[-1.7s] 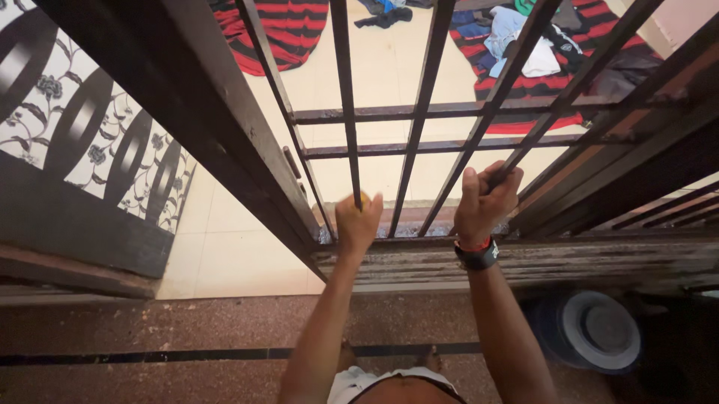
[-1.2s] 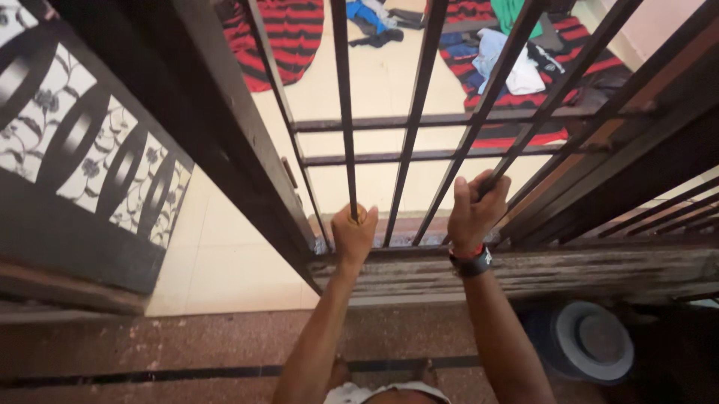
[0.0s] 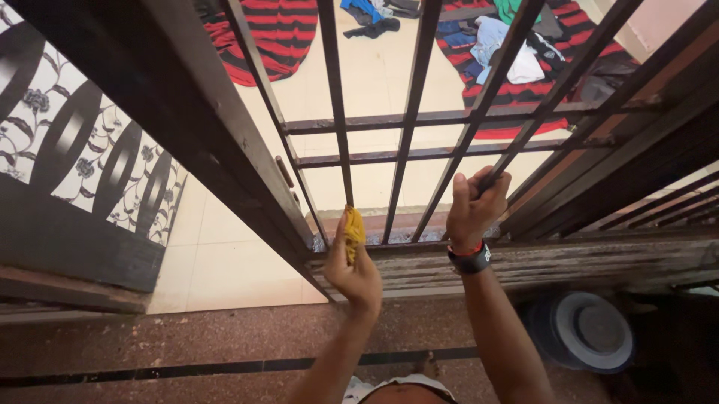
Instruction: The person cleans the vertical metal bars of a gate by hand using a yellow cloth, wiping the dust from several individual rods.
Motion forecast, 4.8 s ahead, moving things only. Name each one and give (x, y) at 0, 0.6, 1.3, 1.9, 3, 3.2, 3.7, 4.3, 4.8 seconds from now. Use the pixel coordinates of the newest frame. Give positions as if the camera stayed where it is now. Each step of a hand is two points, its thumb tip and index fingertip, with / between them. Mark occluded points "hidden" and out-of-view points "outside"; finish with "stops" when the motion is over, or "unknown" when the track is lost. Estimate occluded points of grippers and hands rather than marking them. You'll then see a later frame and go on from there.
yellow cloth: (354, 232) (387, 175) (387, 215) (389, 217) (389, 223) (397, 182) (392, 230) (398, 185) (390, 218)
left hand: (358, 238)/(349, 220) (396, 177)/(394, 158) (412, 215)/(398, 219) (410, 213)/(395, 226) (405, 216)/(394, 229) (421, 183)/(405, 199) (405, 225)/(393, 238) (419, 177)/(404, 202) (410, 211)/(397, 227)

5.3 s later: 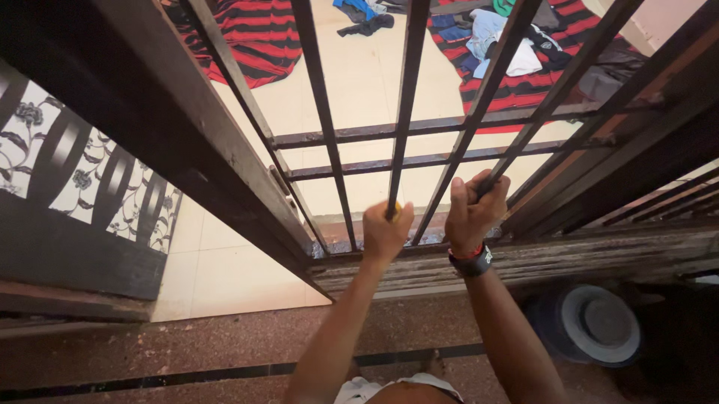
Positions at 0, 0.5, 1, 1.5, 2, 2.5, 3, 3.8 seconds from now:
yellow cloth: (393, 210) (393, 192) (388, 234) (393, 201) (389, 234) (395, 178) (387, 232) (389, 224)
left hand: (409, 207)/(398, 226) (420, 193)/(401, 204) (404, 232)/(392, 240) (419, 208)/(399, 196) (401, 230)/(389, 231) (408, 176)/(400, 174) (397, 230)/(387, 232) (400, 218)/(388, 218)

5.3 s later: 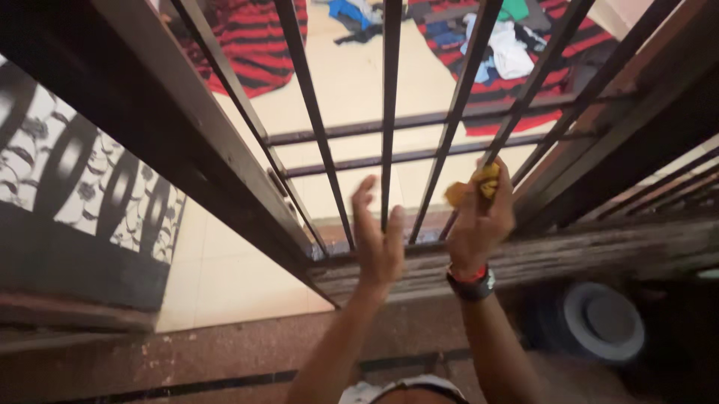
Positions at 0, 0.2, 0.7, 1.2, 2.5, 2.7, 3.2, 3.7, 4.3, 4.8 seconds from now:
yellow cloth: (475, 185) (488, 174) (475, 182) (464, 189) (468, 181) (471, 182) (464, 182) (439, 220) (442, 212) (459, 183)
left hand: (393, 203)/(374, 178) (405, 179)/(402, 189) (401, 181)/(393, 192) (399, 183)/(393, 191) (397, 181)/(390, 189) (396, 180)/(389, 188) (395, 178)/(388, 189) (399, 182)/(390, 193) (395, 184)/(385, 193) (393, 182)/(384, 194)
right hand: (474, 179)/(506, 160) (452, 170)/(485, 154) (431, 213)/(441, 212) (456, 194)/(469, 177) (483, 171)/(482, 146) (496, 177)/(506, 146) (480, 177)/(467, 161) (456, 217)/(436, 209) (461, 203)/(446, 195) (484, 180)/(454, 174)

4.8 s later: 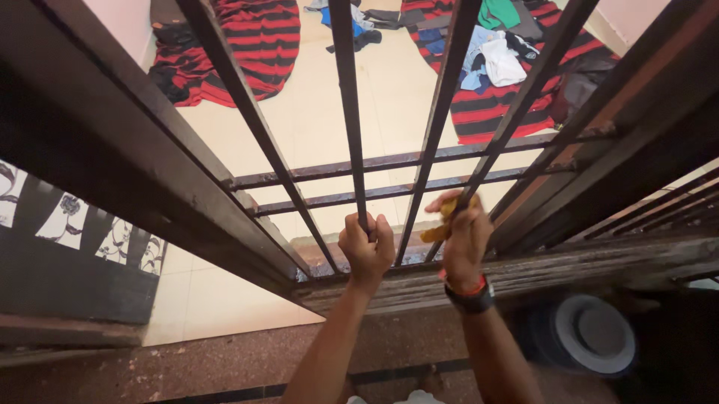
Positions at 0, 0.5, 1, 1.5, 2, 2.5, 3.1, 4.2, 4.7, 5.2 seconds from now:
yellow cloth: (449, 217) (426, 248) (445, 218) (437, 233) (432, 250) (453, 208) (440, 238) (455, 218) (440, 241) (414, 234)
left hand: (381, 214)/(372, 226) (382, 214)/(373, 226) (383, 213)/(374, 225) (384, 216)/(375, 224) (386, 216)/(377, 227) (383, 219)/(374, 223) (385, 221)/(375, 228) (380, 247)/(376, 252) (420, 267)/(418, 266) (456, 176)/(459, 154)
right hand: (475, 215)/(444, 206) (438, 252)/(426, 235) (451, 219)/(449, 205) (442, 230)/(440, 212) (438, 241)/(431, 239) (469, 206)/(459, 198) (447, 235)/(442, 224) (453, 210)/(450, 210) (444, 234)/(436, 231) (430, 214)/(425, 208)

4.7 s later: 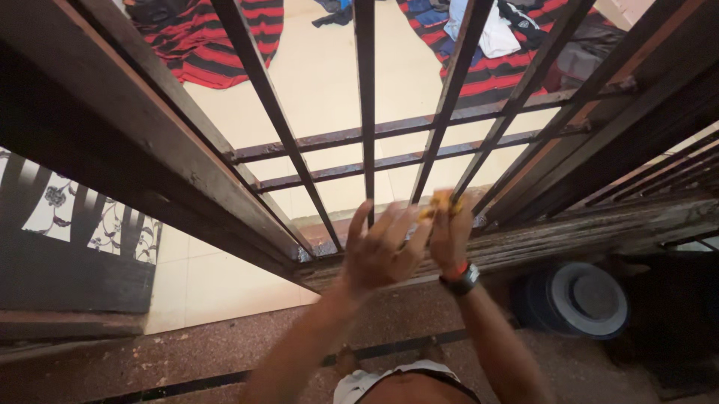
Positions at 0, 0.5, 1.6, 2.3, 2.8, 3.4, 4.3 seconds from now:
yellow cloth: (442, 205) (417, 199) hidden (421, 213) (419, 219) hidden hidden
left hand: (426, 229)/(425, 228) (460, 134)/(462, 111) (449, 136)/(437, 118) (422, 85)/(420, 103) (412, 85)/(417, 103) (454, 111)/(444, 99) (432, 93)/(426, 110)
right hand: (446, 198)/(437, 197) (433, 177)/(427, 172) (412, 197)/(414, 184) (402, 197)/(412, 185) (403, 204)/(407, 194) (413, 171)/(419, 161) (410, 188)/(427, 174)

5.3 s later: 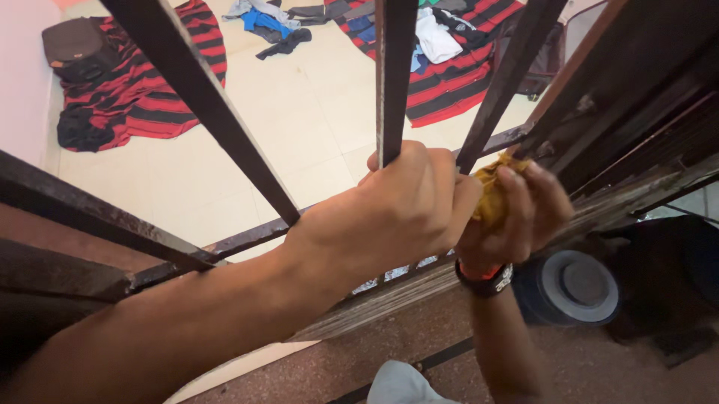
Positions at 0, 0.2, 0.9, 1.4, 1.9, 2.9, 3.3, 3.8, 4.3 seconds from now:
yellow cloth: (494, 191) (499, 197) (522, 159) (494, 197) (524, 151) (493, 188) (517, 161) (474, 147) hidden
left hand: (378, 154)/(402, 183) (383, 150)/(401, 180) (386, 153)/(402, 183) (400, 161)/(405, 187) (421, 167)/(403, 191) (427, 278)/(420, 270) (442, 214)/(416, 226) (459, 311)/(433, 287) (482, 178)/(458, 171)
right hand: (474, 203)/(508, 171) (484, 211)/(508, 185) (505, 175)/(521, 167) (475, 201)/(493, 197) (509, 163)/(521, 161) (489, 196)/(495, 192) (518, 159)/(535, 157) (461, 169)/(485, 159) (454, 212)/(478, 195)

